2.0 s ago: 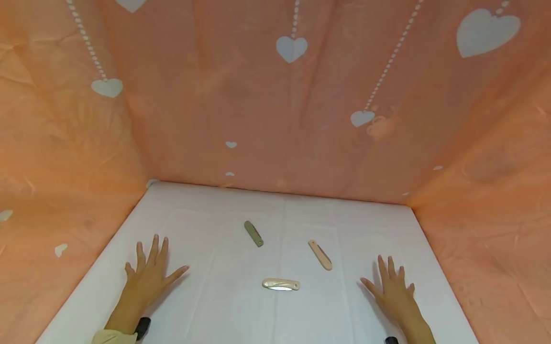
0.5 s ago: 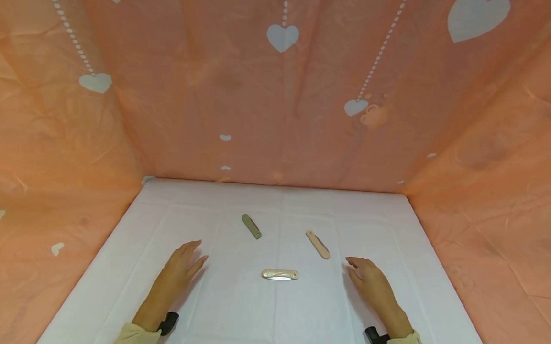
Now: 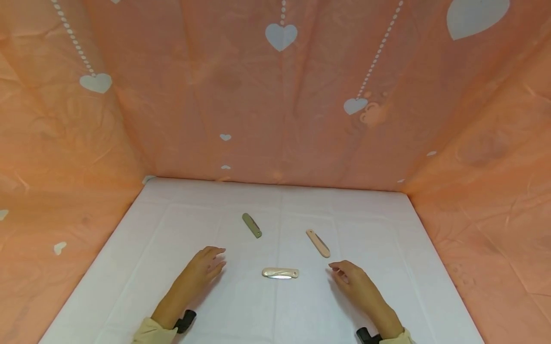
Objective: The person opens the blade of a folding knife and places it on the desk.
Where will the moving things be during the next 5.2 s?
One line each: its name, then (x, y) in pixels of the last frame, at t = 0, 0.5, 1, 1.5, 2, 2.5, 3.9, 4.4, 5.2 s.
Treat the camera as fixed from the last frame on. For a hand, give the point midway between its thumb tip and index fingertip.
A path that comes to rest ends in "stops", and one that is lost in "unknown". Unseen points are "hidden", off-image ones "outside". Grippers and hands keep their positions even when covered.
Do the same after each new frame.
left hand: (222, 260) (240, 266) (255, 272) (265, 273) (269, 274) (270, 278) (273, 271) (275, 262) (279, 247)
right hand: (328, 272) (313, 276) (298, 277) (290, 275) (286, 277) (286, 279) (282, 274) (278, 271) (280, 259)

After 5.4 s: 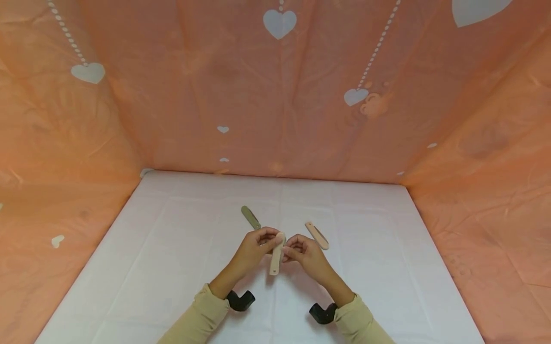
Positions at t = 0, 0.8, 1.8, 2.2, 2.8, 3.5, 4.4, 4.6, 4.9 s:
peach folding knife: (277, 254) (280, 257) (277, 257) (275, 256) (274, 253) (274, 247) (274, 240) (274, 238) (274, 235)
left hand: (278, 238) (280, 240) (273, 236) (270, 234) (264, 231) (259, 228) (254, 225) stops
right hand: (281, 250) (283, 246) (287, 243) (289, 243) (294, 241) (300, 237) (306, 236) stops

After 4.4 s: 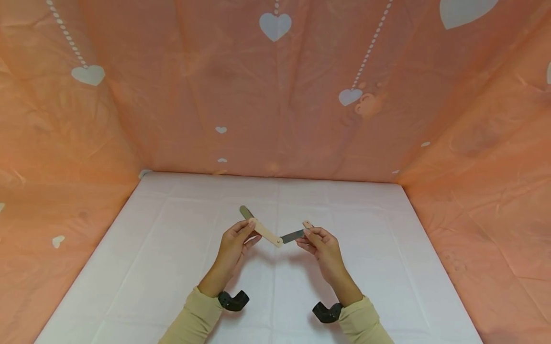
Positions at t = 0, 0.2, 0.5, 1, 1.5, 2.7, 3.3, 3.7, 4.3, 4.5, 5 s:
peach folding knife: (272, 238) (272, 236) (273, 231) (271, 229) (272, 221) (273, 232) (273, 240) (274, 243) (277, 243) stops
left hand: (252, 223) (251, 223) (248, 222) (245, 223) (244, 223) (247, 235) (247, 242) stops
right hand: (303, 234) (303, 233) (303, 232) (300, 232) (300, 234) (302, 240) (300, 246) (300, 249) stops

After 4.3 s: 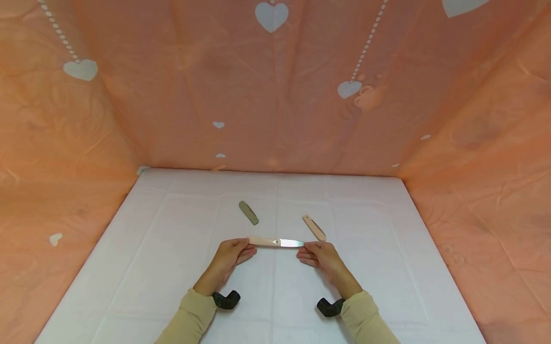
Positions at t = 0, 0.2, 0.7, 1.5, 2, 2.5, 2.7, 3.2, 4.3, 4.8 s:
left hand: (246, 242) (246, 241) (246, 241) (241, 238) (261, 232) (290, 224) (296, 223) (301, 227) (308, 230) (307, 226)
right hand: (301, 246) (300, 247) (299, 246) (304, 244) (323, 232) (331, 224) (329, 223) (322, 225) (313, 230) (313, 227)

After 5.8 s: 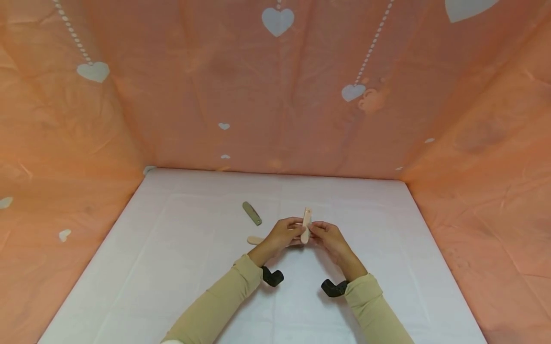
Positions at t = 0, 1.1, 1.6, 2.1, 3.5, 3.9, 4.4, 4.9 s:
peach folding knife: (307, 226) (302, 227) (301, 226) (299, 225) (297, 222) (298, 222) (298, 227) (298, 235)
left hand: (302, 225) (298, 227) (297, 226) (294, 226) (284, 224) (284, 225) (283, 227) (282, 232)

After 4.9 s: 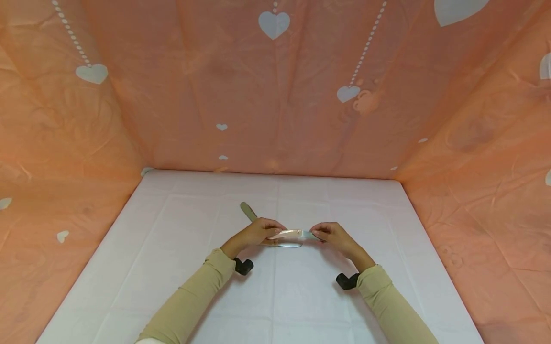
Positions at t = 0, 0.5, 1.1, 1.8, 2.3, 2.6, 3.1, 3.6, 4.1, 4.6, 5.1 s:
peach folding knife: (295, 234) (295, 237) (294, 232) (295, 227) (296, 224) (296, 224) (296, 222) (297, 222) (290, 223) stops
left hand: (280, 231) (279, 234) (278, 228) (279, 223) (279, 222) (280, 222) (280, 222) (278, 220) (267, 210) (236, 205) (233, 210)
right hand: (309, 233) (307, 237) (307, 232) (307, 227) (307, 225) (307, 225) (308, 225) (309, 224) (314, 213) (300, 211) (277, 210)

